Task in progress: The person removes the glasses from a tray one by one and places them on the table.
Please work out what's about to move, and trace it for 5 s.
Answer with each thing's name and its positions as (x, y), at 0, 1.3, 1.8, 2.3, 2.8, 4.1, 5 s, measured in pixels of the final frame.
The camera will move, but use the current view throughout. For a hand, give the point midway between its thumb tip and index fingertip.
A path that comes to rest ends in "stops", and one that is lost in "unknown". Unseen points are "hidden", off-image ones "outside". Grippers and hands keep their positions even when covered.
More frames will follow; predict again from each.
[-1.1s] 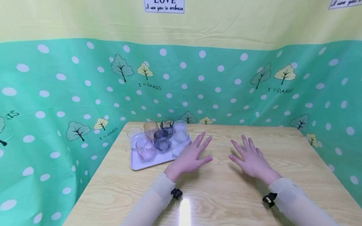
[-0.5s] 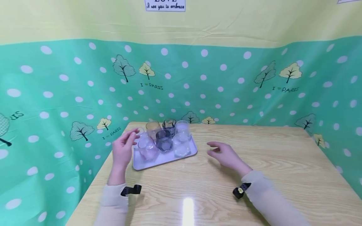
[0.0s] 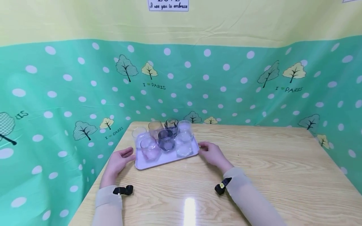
lavender plastic tray: (166, 151) (170, 149) (171, 146) stops
clear faceted glass: (185, 129) (189, 130) stops
pink tinted glass: (150, 148) (153, 146) (156, 144) stops
clear round glass: (140, 136) (147, 134) (150, 130) stops
amber tinted glass: (156, 130) (162, 128) (165, 126) stops
dark patterned glass: (172, 127) (177, 127) (180, 127) stops
left hand: (130, 152) (138, 156) (140, 153) stops
right hand: (197, 148) (200, 153) (201, 155) (200, 154) (200, 155) (186, 143) (184, 144)

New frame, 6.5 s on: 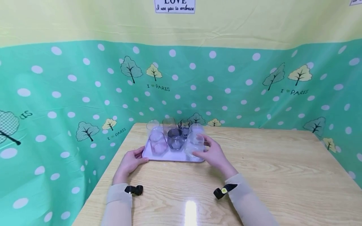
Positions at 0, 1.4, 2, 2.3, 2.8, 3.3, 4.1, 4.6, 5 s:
clear faceted glass: (195, 148) (227, 139) (224, 134) (223, 133) stops
right hand: (194, 144) (228, 135) (225, 132) (223, 132) (224, 131) (223, 130) (223, 129) (227, 127) (230, 128)

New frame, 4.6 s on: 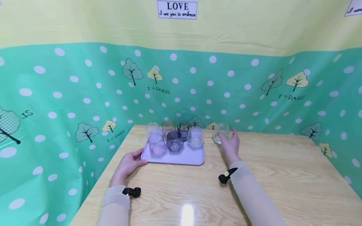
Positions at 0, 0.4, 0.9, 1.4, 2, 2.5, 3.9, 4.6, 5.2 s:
right hand: (226, 130) (229, 131) (217, 135) (198, 138) (194, 135) stops

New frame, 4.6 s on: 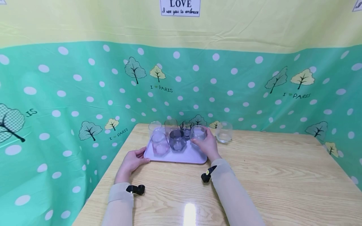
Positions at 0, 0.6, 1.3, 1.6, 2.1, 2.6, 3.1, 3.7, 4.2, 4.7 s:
clear faceted glass: (198, 136) (198, 137) (200, 142) (202, 143) (209, 148) (222, 155) (244, 148) (246, 139) (245, 136) (244, 135)
right hand: (195, 133) (197, 134) (198, 138) (202, 139) (208, 144) (223, 151) (245, 144) (247, 135) (247, 133) (247, 132)

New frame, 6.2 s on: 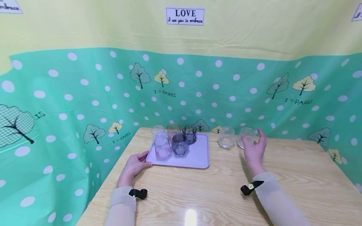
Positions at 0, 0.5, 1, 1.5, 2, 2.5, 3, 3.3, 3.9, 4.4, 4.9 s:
right hand: (251, 132) (224, 136) (197, 142) (183, 144) (180, 142) (178, 141) (178, 141) (178, 142) (179, 142) stops

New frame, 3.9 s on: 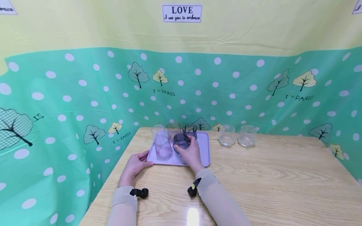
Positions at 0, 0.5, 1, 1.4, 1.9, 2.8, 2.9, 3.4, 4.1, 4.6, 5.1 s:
smoky gray faceted glass: (181, 143) (181, 143) (182, 144) (182, 145) (187, 150) (230, 150) (237, 152) (265, 155) (271, 142) (269, 140) (268, 139)
right hand: (179, 142) (180, 142) (180, 143) (182, 144) (186, 149) (231, 149) (238, 151) (267, 153) (276, 140) (273, 137) (272, 136)

